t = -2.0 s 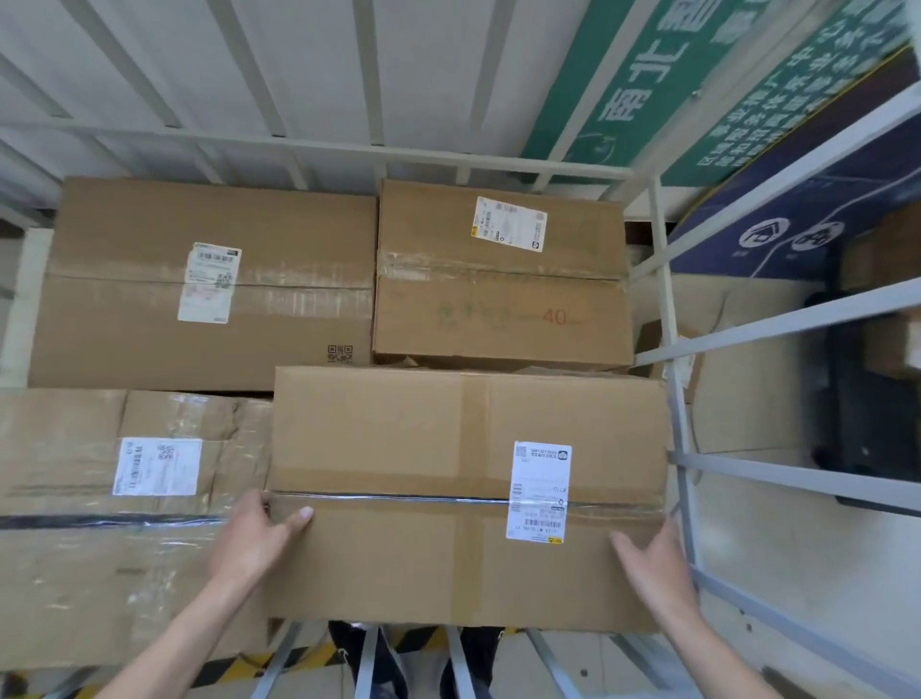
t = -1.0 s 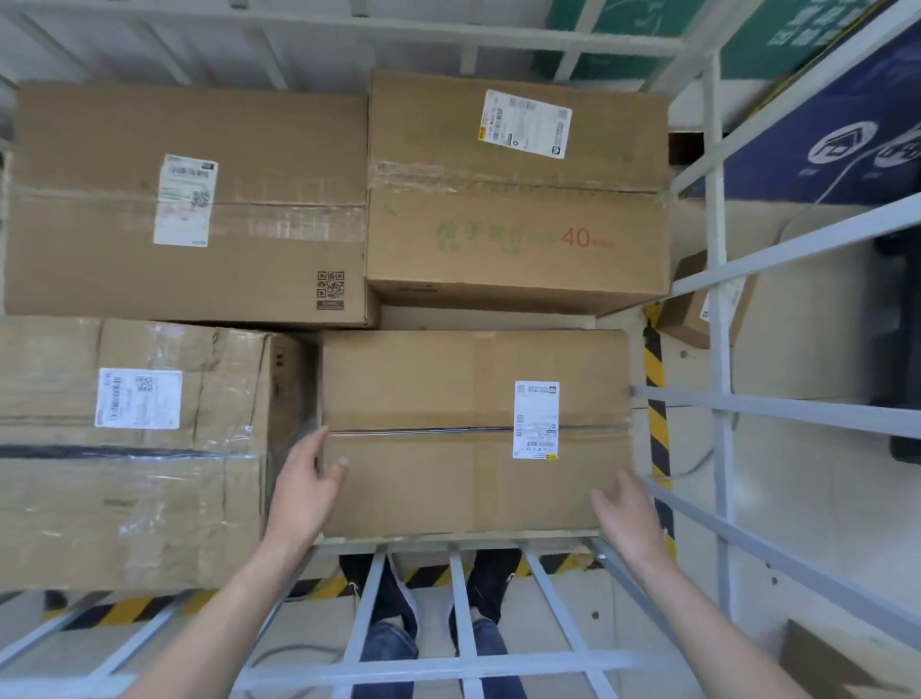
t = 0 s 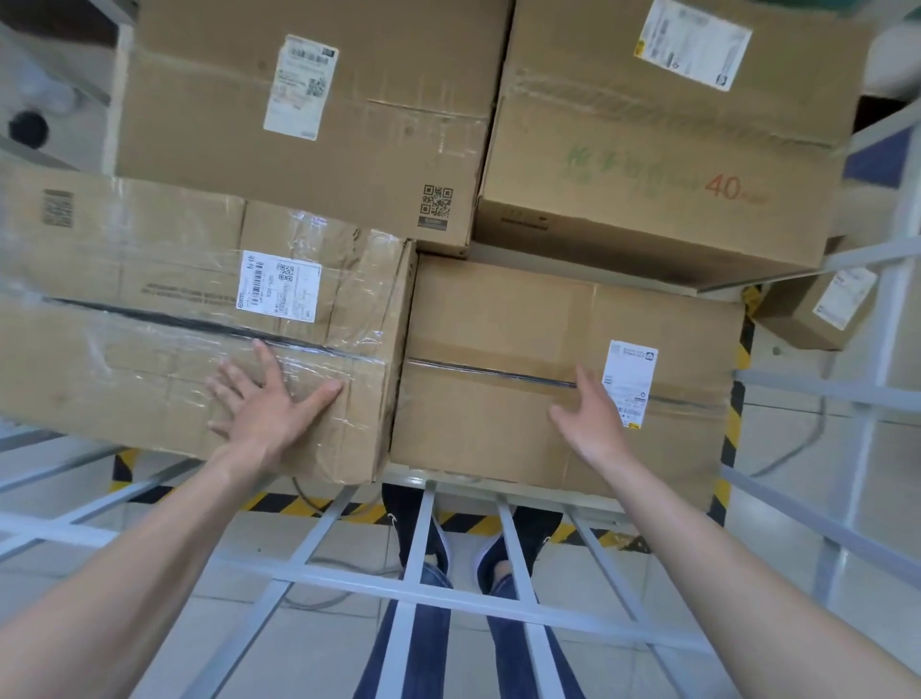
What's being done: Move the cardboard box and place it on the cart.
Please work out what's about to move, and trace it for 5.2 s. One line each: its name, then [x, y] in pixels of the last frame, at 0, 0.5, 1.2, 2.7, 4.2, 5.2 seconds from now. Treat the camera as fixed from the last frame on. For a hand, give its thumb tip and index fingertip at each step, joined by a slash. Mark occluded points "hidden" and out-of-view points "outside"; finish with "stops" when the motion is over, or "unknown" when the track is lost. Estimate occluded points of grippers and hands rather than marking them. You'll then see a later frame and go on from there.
worn cardboard box with clear tape and dark seam: [194, 326] [166, 328] stops
left hand: [341, 383]/[258, 341] [534, 456]/[465, 352] unknown
right hand: [555, 406]/[581, 363] [663, 478]/[680, 396] unknown

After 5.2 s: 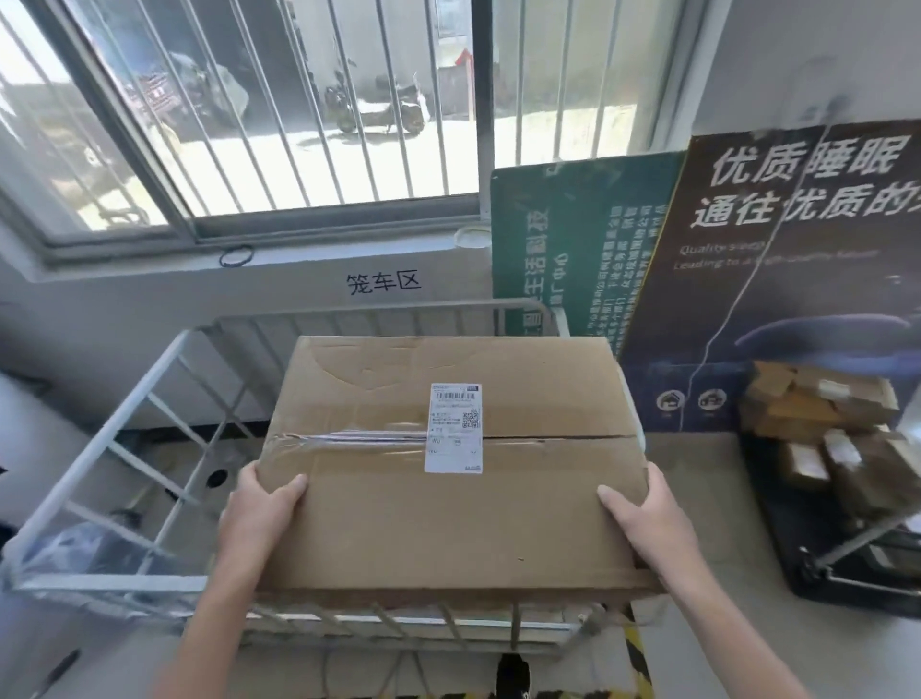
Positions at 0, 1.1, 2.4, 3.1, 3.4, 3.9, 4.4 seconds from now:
worn cardboard box with clear tape and dark seam: [318, 502] [318, 502] [318, 502] [314, 521] [304, 529] stops
wide cardboard box with shiny taped seam: [455, 458] [469, 508] [476, 530] [477, 530] [480, 521] stops
left hand: [303, 475]/[268, 466] [383, 531]/[375, 515] [397, 524]/[373, 510] [377, 516]/[359, 519] [395, 502]/[382, 499] [465, 471]/[451, 454] [711, 635]/[700, 576]
right hand: [600, 486]/[627, 467] [517, 508]/[525, 494] [506, 556]/[518, 521] [504, 551]/[520, 523] [490, 528]/[501, 502] [491, 491]/[512, 463] [714, 690]/[771, 686]

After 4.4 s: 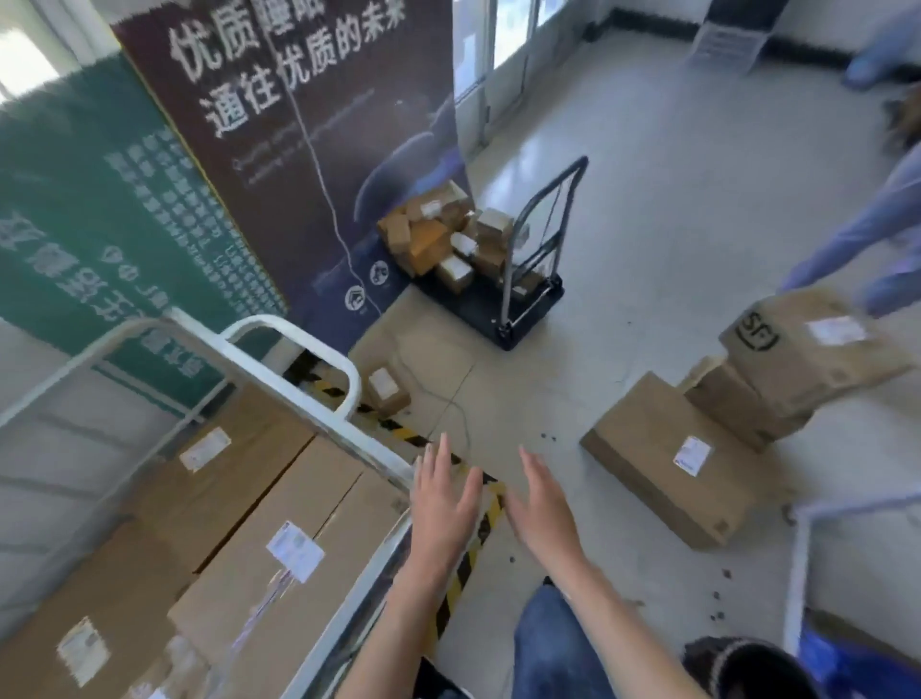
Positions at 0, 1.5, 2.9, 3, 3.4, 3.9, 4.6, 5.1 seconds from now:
large flat cardboard box with red-stamped label: [684, 458] [684, 458] [653, 360] [640, 341] [511, 335] [256, 640] [138, 598] [236, 563]
left hand: [476, 464]/[443, 431] [655, 419]/[637, 402] [604, 343]/[558, 349] [585, 328]/[537, 337] [424, 426]/[359, 462] outside outside [191, 679]/outside
right hand: [505, 486]/[522, 444] [718, 469]/[737, 467] [759, 357]/[785, 358] [751, 329]/[775, 327] [618, 298]/[627, 280] [383, 506]/[397, 467] [251, 492]/[273, 468] [335, 489]/[360, 462]

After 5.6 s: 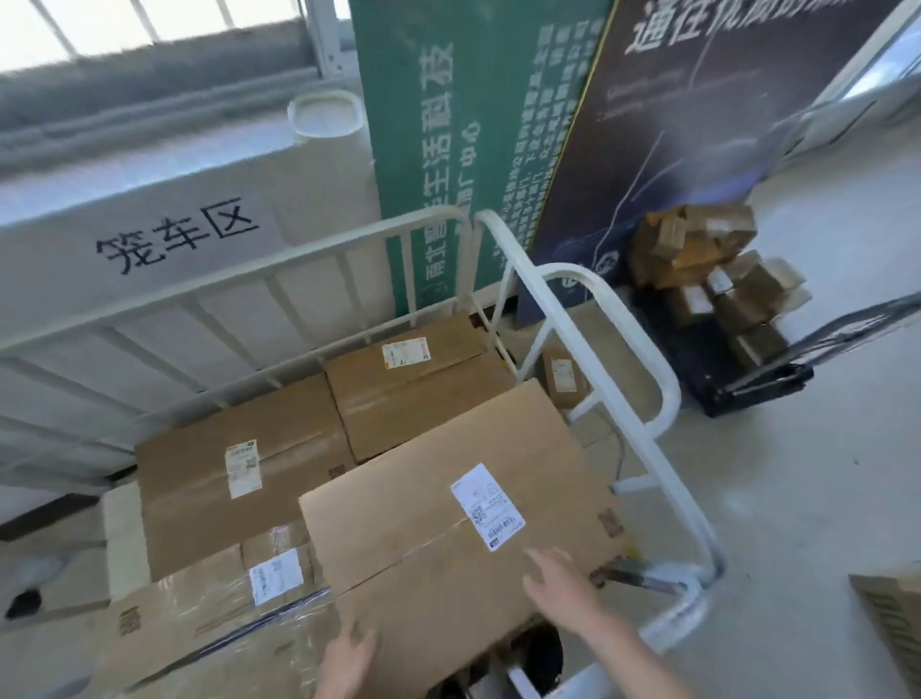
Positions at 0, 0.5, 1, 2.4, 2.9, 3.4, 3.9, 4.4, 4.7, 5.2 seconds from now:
large flat cardboard box with red-stamped label: [460, 540] [545, 538] stops
SF Express cardboard box: outside outside outside outside outside outside outside outside [769, 541] [576, 518]
left hand: [378, 640]/[359, 628] outside/[914, 675] outside outside outside outside outside outside [763, 698]/outside [539, 623]/[473, 618]
right hand: [529, 573]/[528, 545] outside outside outside outside outside outside outside [820, 472]/[763, 384] [644, 495]/[649, 432]

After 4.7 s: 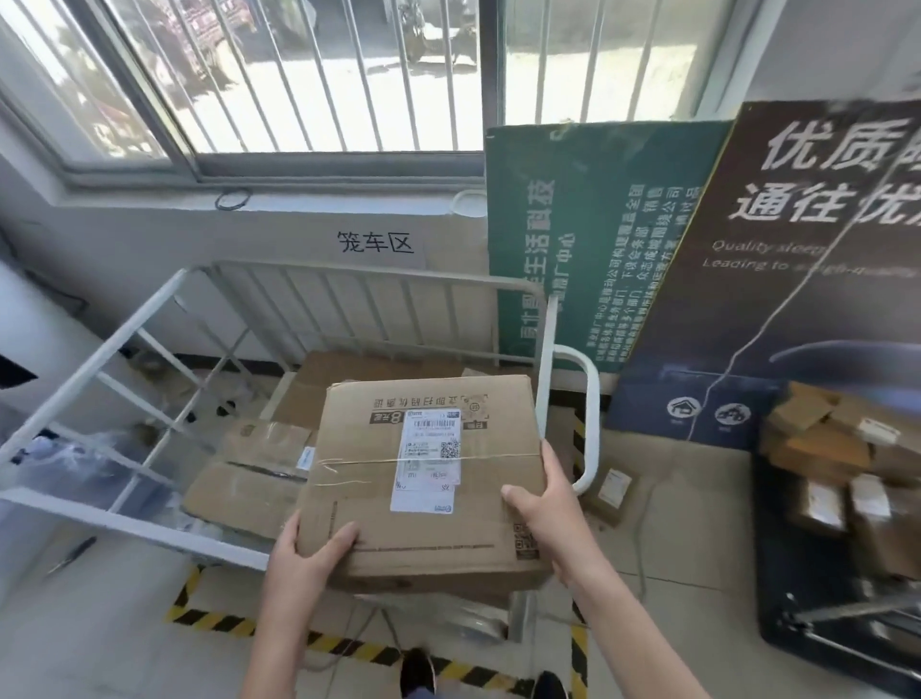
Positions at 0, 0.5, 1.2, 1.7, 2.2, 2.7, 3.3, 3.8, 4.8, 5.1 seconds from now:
SF Express cardboard box: [426, 476] [416, 473] [435, 492] stops
cardboard box with round logo: outside outside outside outside outside outside outside outside [679, 599] [513, 551]
left hand: [356, 523]/[302, 503] [362, 517]/[342, 497] [619, 669]/[611, 596] outside outside outside outside outside outside/[668, 670] outside/[410, 624]
right hand: [505, 486]/[535, 435] [471, 498]/[513, 470] outside outside unknown

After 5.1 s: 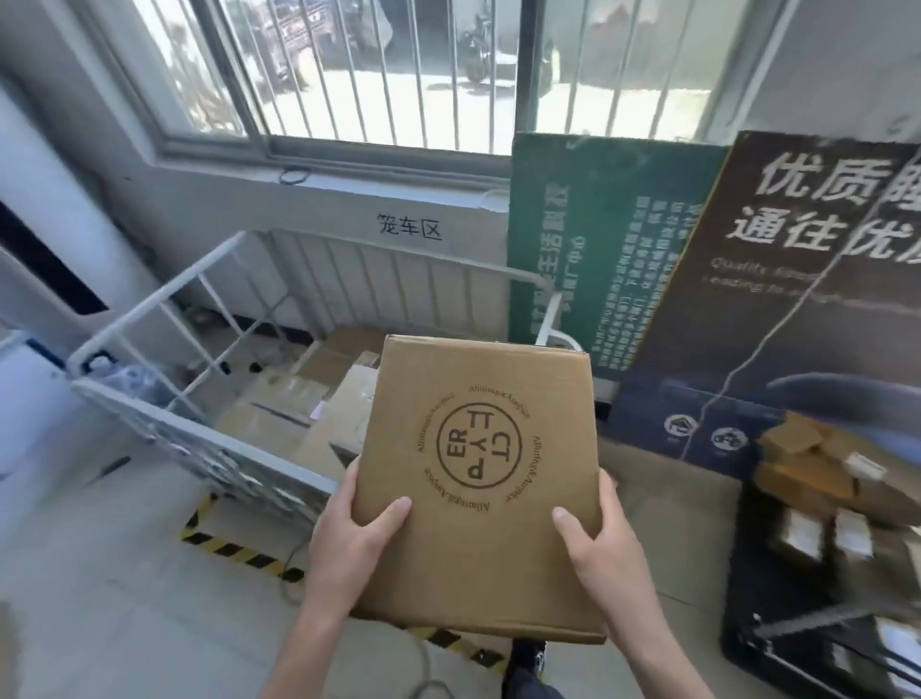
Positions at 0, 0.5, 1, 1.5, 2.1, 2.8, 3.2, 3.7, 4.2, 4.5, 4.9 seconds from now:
cardboard box with round logo: [479, 483] [407, 361] [403, 340] hidden hidden hidden hidden hidden hidden hidden hidden
left hand: [409, 501]/[375, 455] [341, 342]/[319, 319] [358, 312]/[353, 277] outside outside outside outside outside outside unknown
right hand: [557, 508]/[594, 463] [442, 365]/[485, 335] [449, 374]/[492, 362] outside outside outside outside outside outside unknown

